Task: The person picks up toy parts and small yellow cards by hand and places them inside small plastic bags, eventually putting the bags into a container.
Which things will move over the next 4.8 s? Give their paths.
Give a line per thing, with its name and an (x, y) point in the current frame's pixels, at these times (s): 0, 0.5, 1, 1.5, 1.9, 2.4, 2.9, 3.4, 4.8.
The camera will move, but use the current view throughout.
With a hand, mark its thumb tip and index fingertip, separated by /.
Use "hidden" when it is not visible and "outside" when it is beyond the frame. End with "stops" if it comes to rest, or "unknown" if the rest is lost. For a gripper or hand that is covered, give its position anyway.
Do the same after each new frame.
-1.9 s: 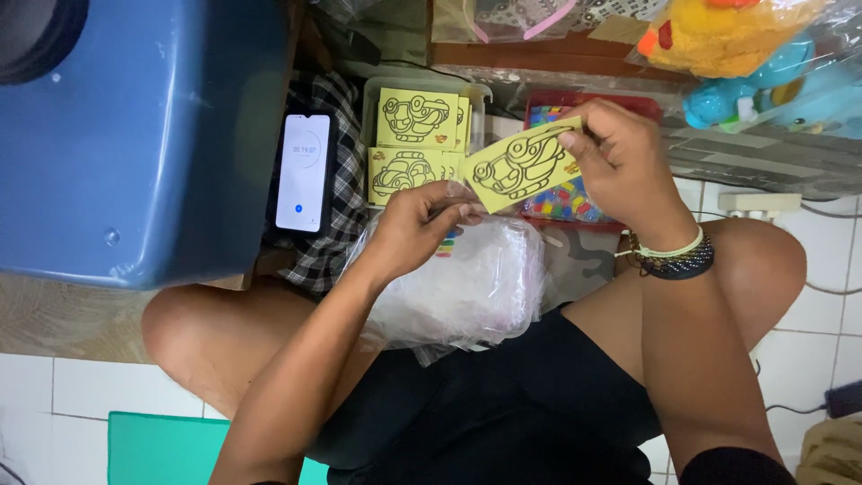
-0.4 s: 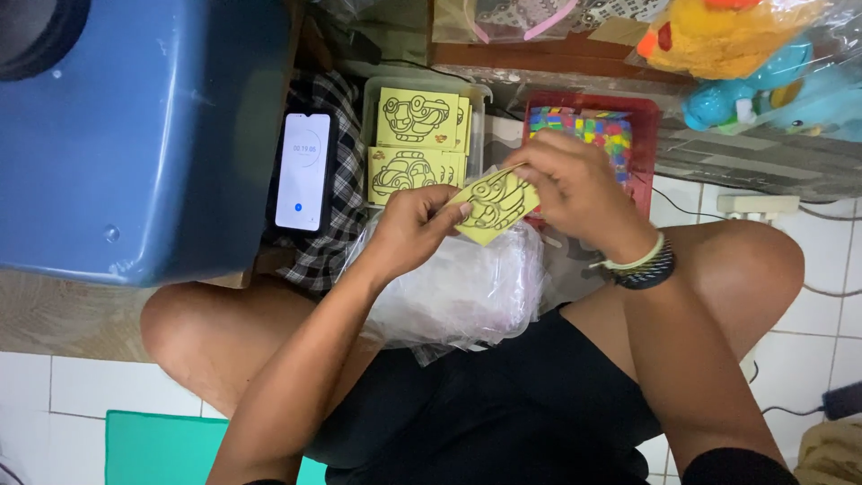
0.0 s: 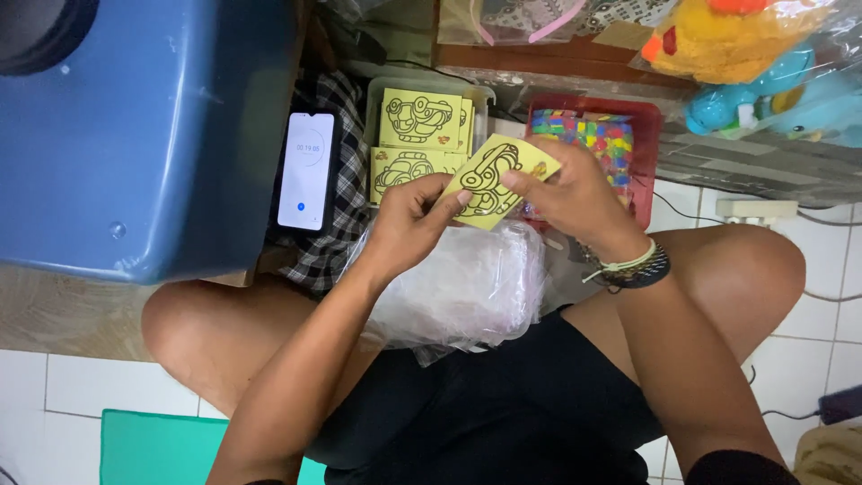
yellow card with car drawing: (498, 181) (501, 182) (484, 189) (524, 147) (532, 139) (523, 151) (522, 155) (511, 166) (483, 182)
small clear plastic bag: (490, 191) (490, 194) (479, 203) (514, 164) (520, 157) (521, 164) (517, 175) (506, 185) (496, 150)
small packet of colorful toy parts: hidden hidden (446, 249) (462, 211) (467, 207) (473, 213) (479, 230) (468, 230) (470, 211)
left hand: (462, 197)/(469, 196) (468, 202)/(469, 199) (470, 202)/(464, 204) (470, 226)/(467, 188) (465, 209)/(469, 198) (470, 210)/(472, 178) (469, 210)/(473, 188) (460, 199)/(462, 188) (453, 185)/(454, 176)
right hand: (509, 180)/(506, 154) (506, 177)/(518, 174) (501, 176)/(503, 141) (555, 130)/(579, 108) (565, 131)/(591, 111) (562, 122)/(576, 115) (567, 119)/(571, 118) (531, 149)/(547, 118) (545, 140)/(583, 73)

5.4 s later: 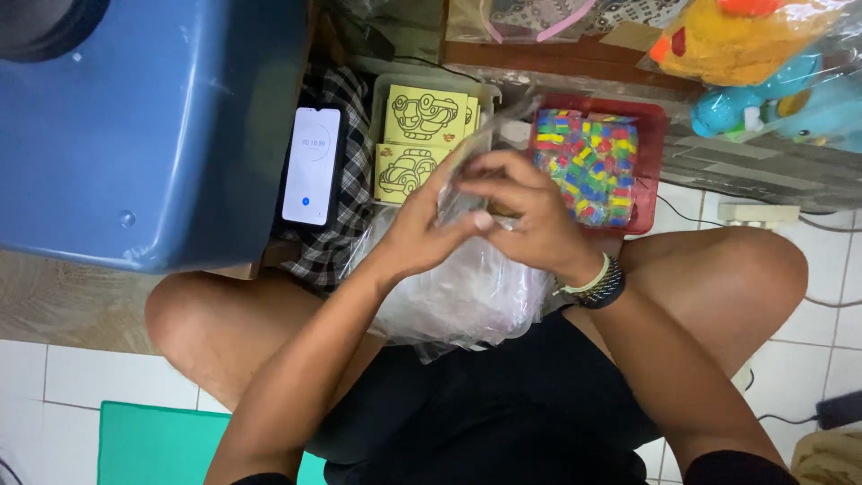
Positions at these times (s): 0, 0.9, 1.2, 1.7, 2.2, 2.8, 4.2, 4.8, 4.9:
yellow card with car drawing: (455, 189) (461, 176) (452, 163) (469, 160) (490, 158) (478, 153) (477, 162) (476, 163) (470, 162)
small clear plastic bag: (469, 162) (447, 145) (436, 136) (472, 142) (500, 127) (508, 137) (508, 144) (506, 148) (501, 148)
small packet of colorful toy parts: hidden hidden hidden hidden (477, 189) (446, 172) (448, 183) (444, 180) (439, 180)
left hand: (496, 219)/(477, 133) (466, 191)/(464, 182) (450, 196)/(456, 173) (490, 242)/(460, 139) (463, 194)/(453, 153) (430, 161)/(435, 131) (458, 174)/(458, 149) (447, 171)/(454, 149) (441, 169)/(448, 147)
right hand: (463, 216)/(454, 186) (492, 179)/(510, 204) (477, 195)/(485, 142) (471, 227)/(470, 170) (506, 164)/(499, 162) (499, 176)/(499, 181) (544, 130)/(546, 144) (543, 137)/(545, 143) (546, 134)/(549, 136)

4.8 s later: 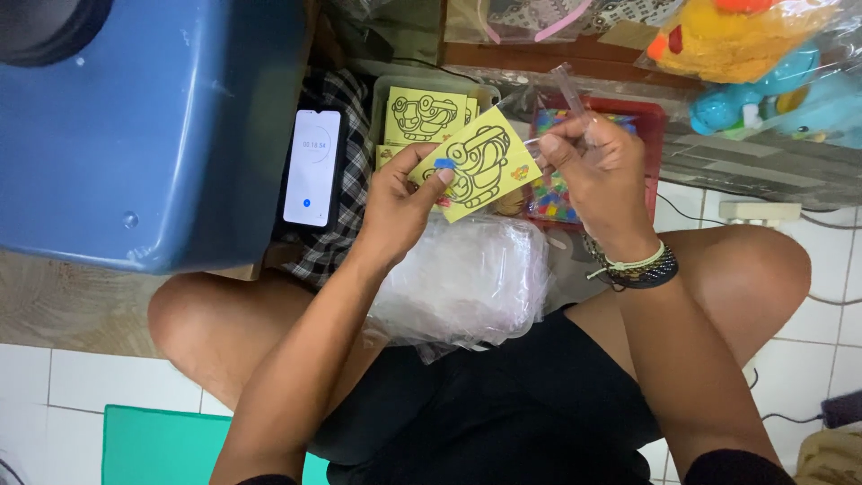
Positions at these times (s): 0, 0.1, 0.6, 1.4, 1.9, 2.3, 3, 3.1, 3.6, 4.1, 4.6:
yellow card with car drawing: (475, 163) (469, 162) (453, 144) (470, 167) (497, 211) (486, 208) (483, 191) (473, 202) (458, 197) (461, 208) (467, 209)
small clear plastic bag: (505, 148) (501, 148) (482, 128) (503, 154) (525, 213) (517, 208) (494, 162) (484, 177) (464, 170) (470, 179) (475, 182)
small packet of colorful toy parts: (443, 181) (439, 180) (425, 169) (437, 181) (466, 214) (453, 209) (462, 216) (458, 226) (448, 224) (454, 234) (458, 234)
left hand: (446, 171)/(453, 149) (441, 169)/(448, 147) (428, 163)/(428, 143) (443, 174)/(448, 151) (468, 212)/(481, 190) (457, 205)/(470, 184) (450, 178)/(441, 132) (456, 182)/(449, 138) (438, 170)/(444, 141) (445, 179)/(453, 154) (452, 182)/(460, 161)
right hand: (542, 137)/(544, 143) (546, 134)/(548, 136) (574, 124)/(609, 71) (578, 113)/(549, 111) (525, 147)/(562, 178) (567, 114)/(604, 169) (506, 183)/(511, 196) (500, 196)/(503, 200) (507, 166)/(516, 99) (496, 178)/(483, 155) (497, 180)/(492, 157)

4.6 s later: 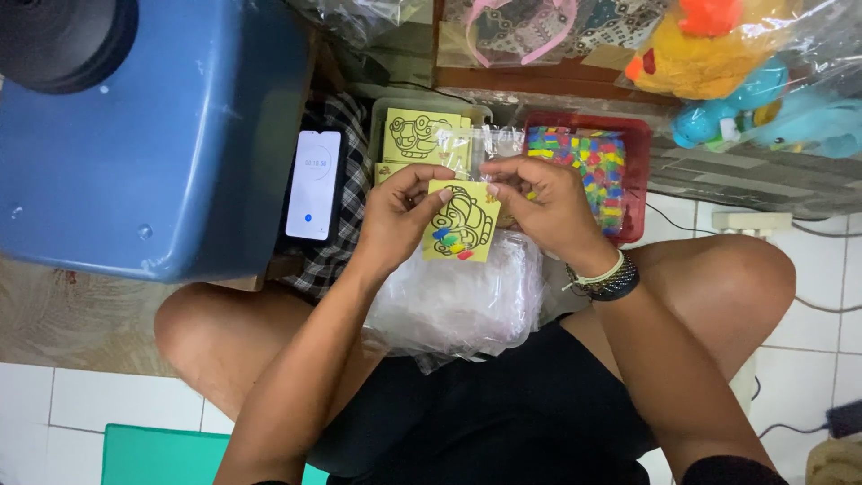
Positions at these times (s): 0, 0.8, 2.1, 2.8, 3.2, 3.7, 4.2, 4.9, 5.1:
yellow card with car drawing: (461, 220) (461, 214) (482, 196) (458, 199) (459, 202) (458, 212) (455, 217) (481, 234) (479, 238)
small clear plastic bag: (467, 194) (462, 206) (494, 177) (450, 172) (453, 175) (454, 185) (457, 199) (486, 219) (482, 222)
small packet of colorful toy parts: (453, 244) (457, 239) (464, 223) (462, 228) (463, 233) (455, 236) (440, 235) (462, 249) (463, 255)
left hand: (447, 194)/(453, 174) (440, 192)/(444, 176) (452, 229)/(459, 200) (417, 179)/(420, 158) (416, 173)/(427, 158) (427, 179)/(433, 176) (441, 194)/(448, 190) (467, 214)/(475, 214) (468, 212)/(476, 214)
right hand: (489, 191)/(483, 170) (486, 191)/(493, 180) (531, 139)/(522, 137) (501, 236)/(496, 203) (510, 235)/(495, 213) (506, 205)/(508, 202) (541, 163)/(548, 164) (512, 187)/(517, 192) (485, 207)/(488, 207)

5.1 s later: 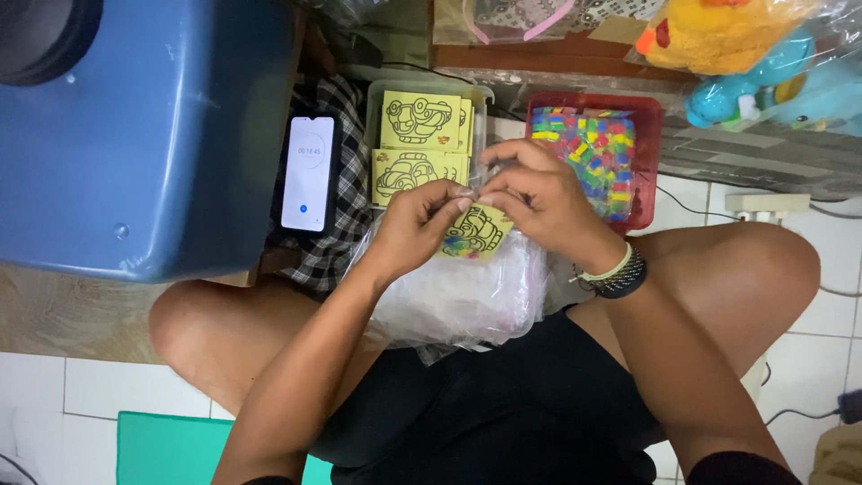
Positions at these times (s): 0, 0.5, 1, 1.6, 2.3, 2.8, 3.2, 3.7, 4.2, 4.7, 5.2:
yellow card with car drawing: (475, 230) (466, 215) (460, 204) (454, 204) (456, 202) (472, 193) (512, 167) (836, 233) (667, 368) (613, 375) hidden
small clear plastic bag: (478, 213) (470, 200) (462, 181) (454, 185) (455, 198) (472, 193) (512, 167) (836, 233) (667, 368) (613, 375) hidden
small packet of colorful toy parts: (459, 248) (453, 236) (453, 229) (450, 232) (450, 224) (477, 223) (530, 213) (817, 248) (658, 378) hidden hidden
left hand: (464, 203)/(473, 204) (452, 186)/(464, 171) (446, 185)/(451, 154) (435, 181)/(440, 151) (437, 181)/(441, 177) (438, 182)/(438, 181) (457, 211)/(453, 203) (470, 265)/(465, 250) (449, 257)/(457, 244) (457, 265)/(463, 249) (468, 258)/(469, 225)
right hand: (481, 198)/(484, 197) (491, 185)/(493, 189) (495, 167)/(515, 99) (484, 176)/(467, 162) (486, 173)/(494, 169) (487, 181)/(495, 165) (541, 161)/(540, 155) outside (682, 377)/(684, 373) (578, 371)/(615, 349) (652, 333)/(659, 328)

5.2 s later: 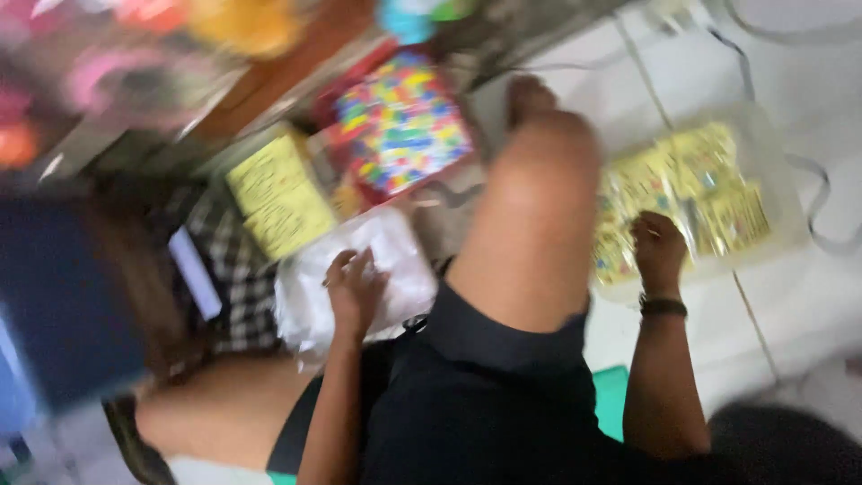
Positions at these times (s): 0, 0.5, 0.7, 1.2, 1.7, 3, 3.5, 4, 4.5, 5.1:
small clear plastic bag: hidden hidden hidden (290, 315) (287, 287) (224, 259) (221, 267) (209, 271) (192, 239) (248, 285)
left hand: (386, 277)/(368, 252) (364, 285)/(363, 276) (333, 299)/(331, 285) (300, 318)/(298, 304) (283, 318)/(275, 293) (203, 271)/(208, 260) (215, 276)/(218, 261) (201, 283)/(203, 268) (173, 281)/(155, 261) (257, 296)/(260, 271)
right hand: (635, 222)/(642, 212) (455, 165)/(444, 142) (320, 241)/(313, 237) (271, 331)/(279, 282) (299, 304)/(299, 300) (232, 251)/(238, 241) (215, 249)/(208, 217) (221, 287)/(194, 231) (192, 224)/(201, 222) (250, 268)/(228, 257)

